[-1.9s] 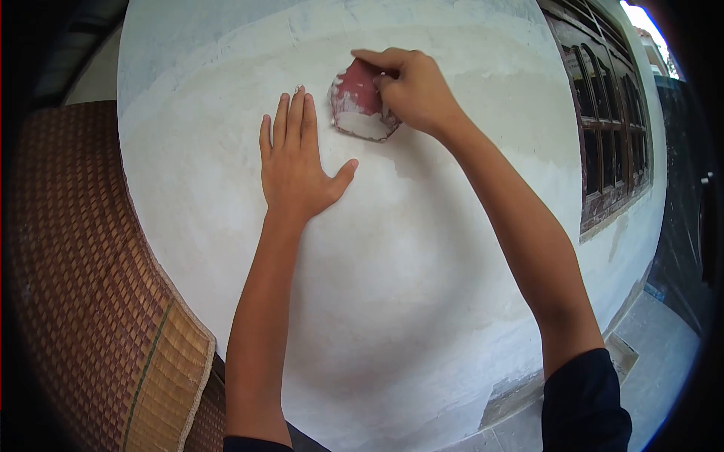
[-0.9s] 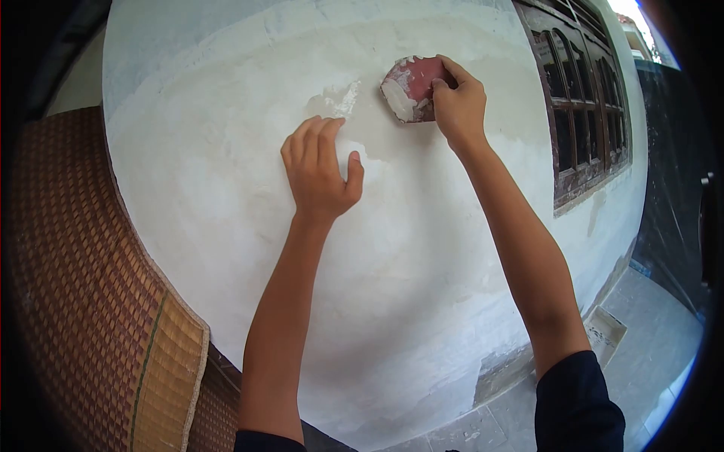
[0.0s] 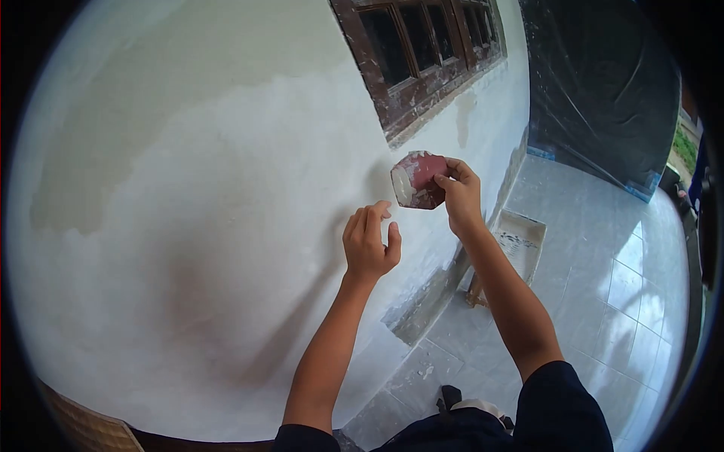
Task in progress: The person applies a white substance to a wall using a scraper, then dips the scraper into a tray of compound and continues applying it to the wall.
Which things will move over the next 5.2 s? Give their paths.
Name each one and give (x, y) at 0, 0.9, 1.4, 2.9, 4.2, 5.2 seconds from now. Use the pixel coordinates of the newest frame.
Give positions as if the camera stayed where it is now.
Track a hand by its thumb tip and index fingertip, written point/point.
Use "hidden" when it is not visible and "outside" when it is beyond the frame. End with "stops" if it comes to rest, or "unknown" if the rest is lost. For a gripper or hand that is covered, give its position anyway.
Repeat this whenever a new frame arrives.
red plastic scraper: (419, 180) (501, 248) (523, 241) (527, 229) (523, 229) (520, 236)
left hand: (391, 224)/(389, 206) (468, 256)/(466, 250) (499, 251)/(498, 253) (508, 253)/(500, 251) (499, 268)/(483, 279) (500, 268)/(483, 279)
right hand: (436, 175)/(435, 160) (509, 248)/(511, 238) (531, 241)/(530, 236) (533, 229)/(531, 225) (526, 227)/(522, 221) (523, 231)/(520, 227)

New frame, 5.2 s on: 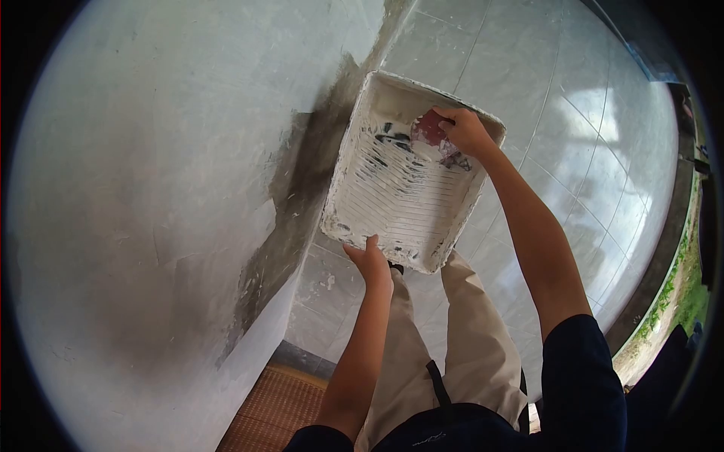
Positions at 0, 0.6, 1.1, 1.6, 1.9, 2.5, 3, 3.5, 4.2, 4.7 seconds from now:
red plastic scraper: (432, 133) (432, 140) (431, 147) (429, 159) (426, 172) (407, 206) (407, 217) (369, 224) hidden hidden
left hand: (374, 236)/(347, 242) (374, 236)/(346, 239) (374, 236)/(346, 241) (374, 236)/(348, 242) (374, 236)/(349, 239) (368, 237)/(348, 235) (354, 244)/(343, 240) (301, 267)/(291, 241) outside/(107, 450) unknown

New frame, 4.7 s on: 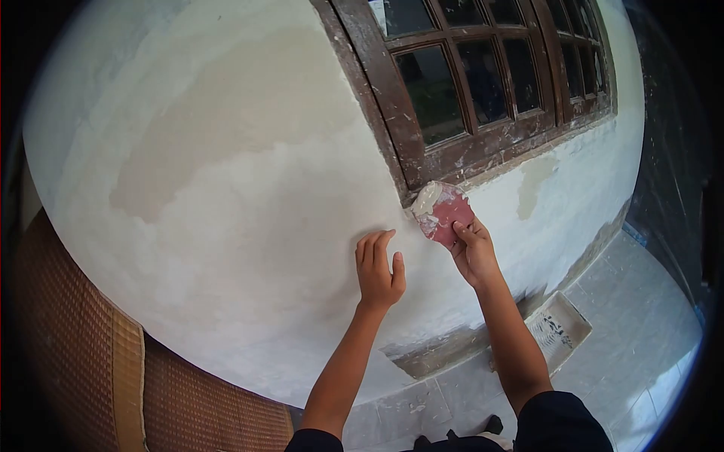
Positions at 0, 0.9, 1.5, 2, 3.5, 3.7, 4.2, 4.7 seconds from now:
red plastic scraper: (442, 212) (243, 198) (160, 232) (143, 243) (119, 198) (131, 216) (131, 223) (114, 203)
left hand: (398, 253)/(393, 231) (205, 244)/(193, 224) (135, 249)/(124, 233) (122, 245)/(108, 234) (120, 232)/(105, 224) stops
right hand: (456, 221)/(449, 204) (254, 205)/(248, 187) (168, 242)/(165, 224) (159, 259)/(139, 246) (122, 189)/(102, 187) (129, 196)/(110, 193) (129, 202)/(110, 195) (114, 192)/(98, 188)

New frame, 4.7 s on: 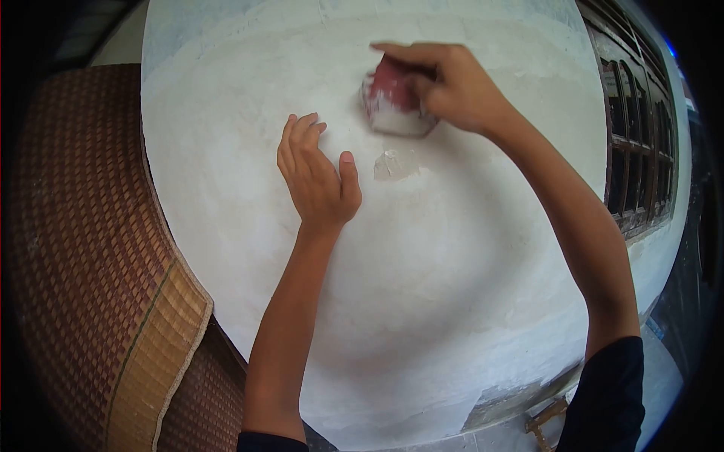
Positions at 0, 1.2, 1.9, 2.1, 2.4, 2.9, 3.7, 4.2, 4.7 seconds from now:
red plastic scraper: (397, 97) (390, 90) (394, 138) (426, 80) (445, 97) (447, 126) (406, 116) (397, 136) (423, 69)
left hand: (345, 152)/(321, 120) (332, 150)/(306, 121) (338, 149)/(311, 116) stops
right hand: (420, 83)/(380, 56) (417, 83)/(381, 50) (422, 102)/(380, 76) (449, 76)/(421, 41) (466, 96)/(445, 56) (463, 126)/(440, 92) (433, 106)/(397, 79) (424, 100)/(388, 74) (443, 67)/(414, 35)

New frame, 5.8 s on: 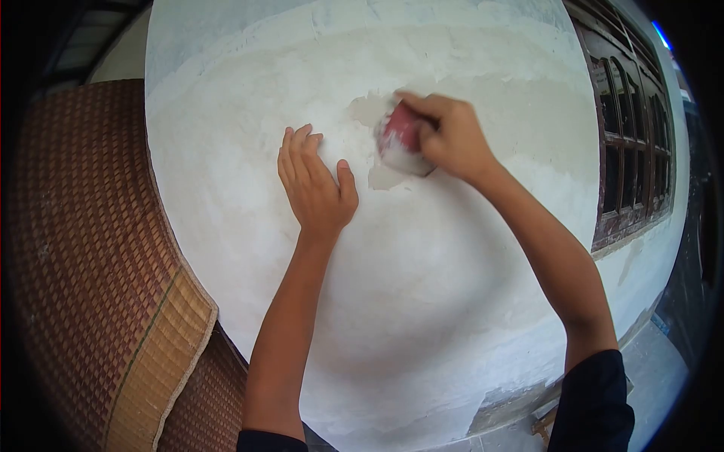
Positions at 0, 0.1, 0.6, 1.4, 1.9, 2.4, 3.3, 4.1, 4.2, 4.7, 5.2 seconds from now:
red plastic scraper: (405, 138) (432, 102) (400, 130) (392, 118) (413, 100) (397, 151) (443, 138) (457, 155) (457, 174) (531, 283) (603, 340)
right hand: (432, 123)/(406, 93) (449, 104)/(428, 69) (424, 108)/(399, 80) (418, 104)/(388, 76) (425, 104)/(403, 73) (427, 133)/(408, 101) (454, 142)/(445, 107) (468, 156)/(475, 124) (478, 174)/(486, 140) (546, 280)/(548, 270) (612, 338)/(614, 331)

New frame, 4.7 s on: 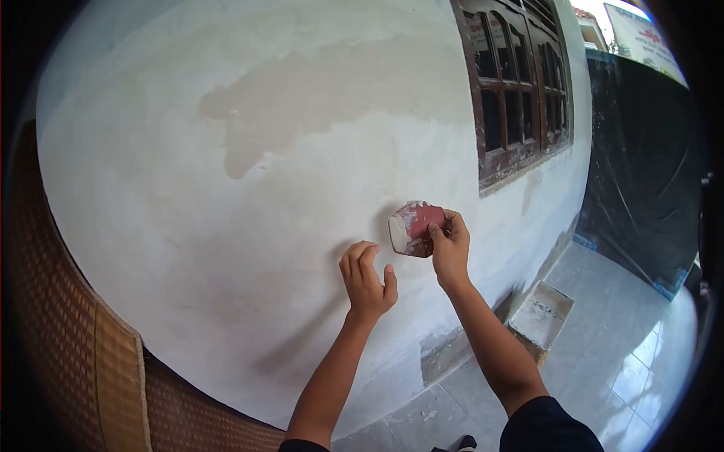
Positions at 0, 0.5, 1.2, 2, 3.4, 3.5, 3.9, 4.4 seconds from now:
red plastic scraper: (415, 229) (518, 266) (541, 294) (547, 298) (538, 291) (537, 290) (543, 291) (543, 295)
left hand: (386, 264)/(373, 245) (491, 280)/(487, 266) (520, 297)/(515, 289) (533, 298)/(527, 296) (514, 327)/(500, 321) (515, 327)/(499, 323) stops
right hand: (430, 223)/(430, 213) (527, 263)/(527, 256) (548, 292)/(548, 288) (552, 299)/(551, 297) (542, 293)/(538, 289) (543, 292)/(538, 289) (547, 292)/(542, 289) (546, 295)/(543, 292)

